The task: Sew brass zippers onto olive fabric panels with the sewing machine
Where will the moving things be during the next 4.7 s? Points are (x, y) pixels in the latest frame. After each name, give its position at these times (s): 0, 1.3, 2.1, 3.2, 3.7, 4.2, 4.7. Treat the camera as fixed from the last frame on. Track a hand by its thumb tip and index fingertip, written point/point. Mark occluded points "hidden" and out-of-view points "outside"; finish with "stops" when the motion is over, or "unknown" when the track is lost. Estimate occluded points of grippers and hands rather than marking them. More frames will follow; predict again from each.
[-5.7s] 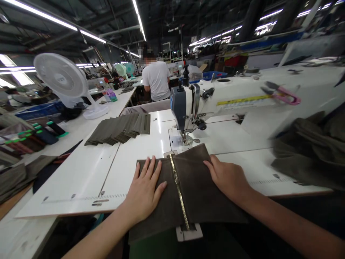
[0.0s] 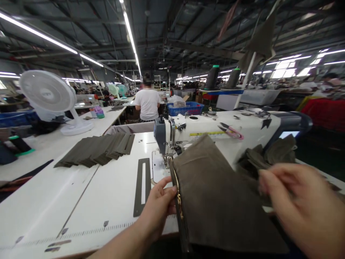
olive fabric panel with brass zipper: (216, 201) (190, 200) (194, 198) (193, 201) (193, 201) (192, 188) (194, 187)
olive slotted zipper facing strip: (143, 186) (143, 186) (143, 186) (158, 195) (176, 192) (179, 180) (180, 180)
left hand: (183, 188)/(179, 181) (181, 224)/(172, 177) (151, 250)/(153, 192) (150, 181)/(159, 175) (165, 182)/(171, 179) stops

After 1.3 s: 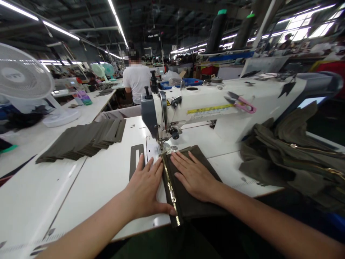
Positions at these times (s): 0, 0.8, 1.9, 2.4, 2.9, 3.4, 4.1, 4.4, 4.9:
olive fabric panel with brass zipper: (189, 187) (193, 186) (192, 187) (191, 187) (190, 174) (192, 172) (191, 179) (189, 172) (185, 162)
olive slotted zipper facing strip: (136, 161) (136, 161) (147, 198) (169, 189) (164, 180) (164, 179) (169, 186) (169, 178) (169, 170)
left hand: (178, 215)/(167, 164) (146, 245)/(145, 185) (140, 172)/(150, 165) (159, 171)/(166, 166) (160, 170)/(166, 162) (160, 170)/(166, 164) (161, 173)/(166, 167) (162, 164)/(167, 159) (163, 159)/(167, 155)
right hand: (175, 174)/(168, 159) (177, 194)/(167, 182) (175, 176)/(165, 164) (176, 174)/(164, 163) (168, 168)/(161, 154) (169, 169)/(163, 153) (176, 178)/(161, 164) (174, 169)/(161, 156) (175, 166)/(162, 153)

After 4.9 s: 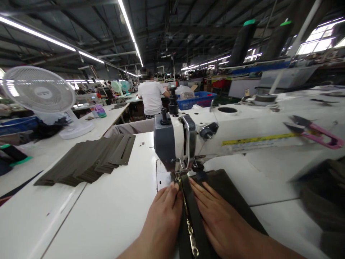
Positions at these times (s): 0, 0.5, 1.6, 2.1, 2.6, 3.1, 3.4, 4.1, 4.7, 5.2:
olive fabric panel with brass zipper: (217, 214) (218, 213) (220, 216) (222, 213) (222, 216) (220, 209) (220, 209) (223, 218) (223, 220) (227, 227)
olive slotted zipper facing strip: (190, 219) (191, 220) (190, 219) (192, 219) (192, 227) (181, 213) (178, 209) (192, 226) (192, 228) (194, 230)
left hand: (182, 202)/(186, 194) (182, 203)/(185, 194) (177, 205)/(185, 199) (179, 205)/(188, 195) (182, 206)/(186, 201) (172, 209)/(185, 199) (173, 211)/(183, 199) (181, 207)/(186, 200) (180, 206)/(186, 200) (181, 204)/(187, 200)
right hand: (199, 215)/(179, 192) (199, 217)/(180, 195) (201, 217)/(181, 192) (200, 215)/(181, 192) (195, 203)/(182, 182) (193, 202)/(182, 181) (193, 202)/(183, 180) (196, 217)/(179, 193) (197, 217)/(181, 192) (197, 215)/(181, 191)

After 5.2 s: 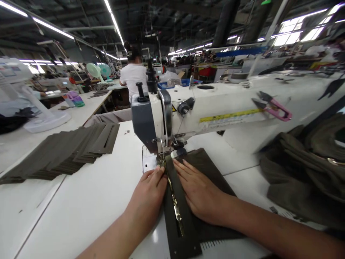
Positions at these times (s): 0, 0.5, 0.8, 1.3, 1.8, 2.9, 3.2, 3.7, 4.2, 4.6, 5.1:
olive fabric panel with brass zipper: (203, 194) (197, 185) (195, 181) (201, 188) (199, 182) (193, 165) (191, 165) (190, 167) (193, 166) stops
olive slotted zipper facing strip: (176, 201) (174, 192) (172, 186) (169, 187) (171, 181) (166, 169) (164, 164) (166, 165) (170, 163) (169, 160) (167, 162)
left hand: (164, 182)/(170, 178) (165, 178)/(168, 178) (162, 177)/(166, 175) (160, 192)/(168, 183) (166, 189)/(169, 184) (155, 175)/(154, 189) (174, 202)/(176, 194) (169, 193)/(171, 196) (169, 193)/(171, 195) (168, 193)/(171, 195) (171, 197)/(171, 195)
right hand: (178, 189)/(165, 171) (178, 181)/(163, 168) (180, 197)/(168, 185) (183, 236)/(172, 227) (182, 227)/(170, 219) (166, 180)/(165, 170) (172, 166)/(171, 170) (165, 161)/(167, 167) (168, 160)/(171, 163) (169, 157)/(172, 160) (170, 154)/(171, 159)

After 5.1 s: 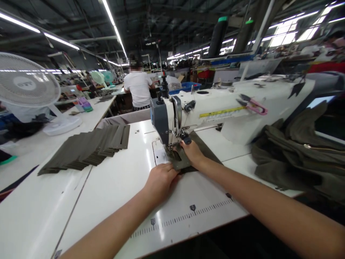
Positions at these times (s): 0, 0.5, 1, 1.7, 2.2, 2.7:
olive fabric panel with brass zipper: (196, 153) (196, 153) (197, 151) (193, 146) (193, 148) (190, 143)
left hand: (180, 176)/(180, 176) (174, 178)/(179, 170) (175, 172)/(180, 170) (173, 162)/(175, 159) (172, 163)/(175, 163) (171, 156)/(173, 158)
right hand: (177, 146)/(178, 151) (185, 182)/(175, 176) (186, 178)/(177, 177) (183, 166)/(178, 168) (182, 163)/(174, 159) (179, 153)/(173, 155)

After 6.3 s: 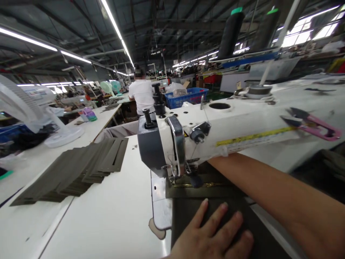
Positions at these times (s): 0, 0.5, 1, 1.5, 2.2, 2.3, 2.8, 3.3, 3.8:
olive fabric panel with brass zipper: (208, 198) (212, 208) (213, 204) (212, 202) (213, 201) (213, 201) (212, 200) (210, 196) (211, 195)
olive slotted zipper facing strip: (204, 186) (201, 185) (208, 181) (208, 182) (207, 181) (208, 181) (208, 180) (207, 179) (205, 175)
left hand: outside/(252, 236) (180, 224)/(186, 222) (167, 192)/(172, 190) (171, 200)/(176, 196) (170, 194)/(174, 193) (170, 193)/(174, 192) (171, 200)/(174, 197) (173, 195)/(174, 196) (171, 191)/(171, 193)

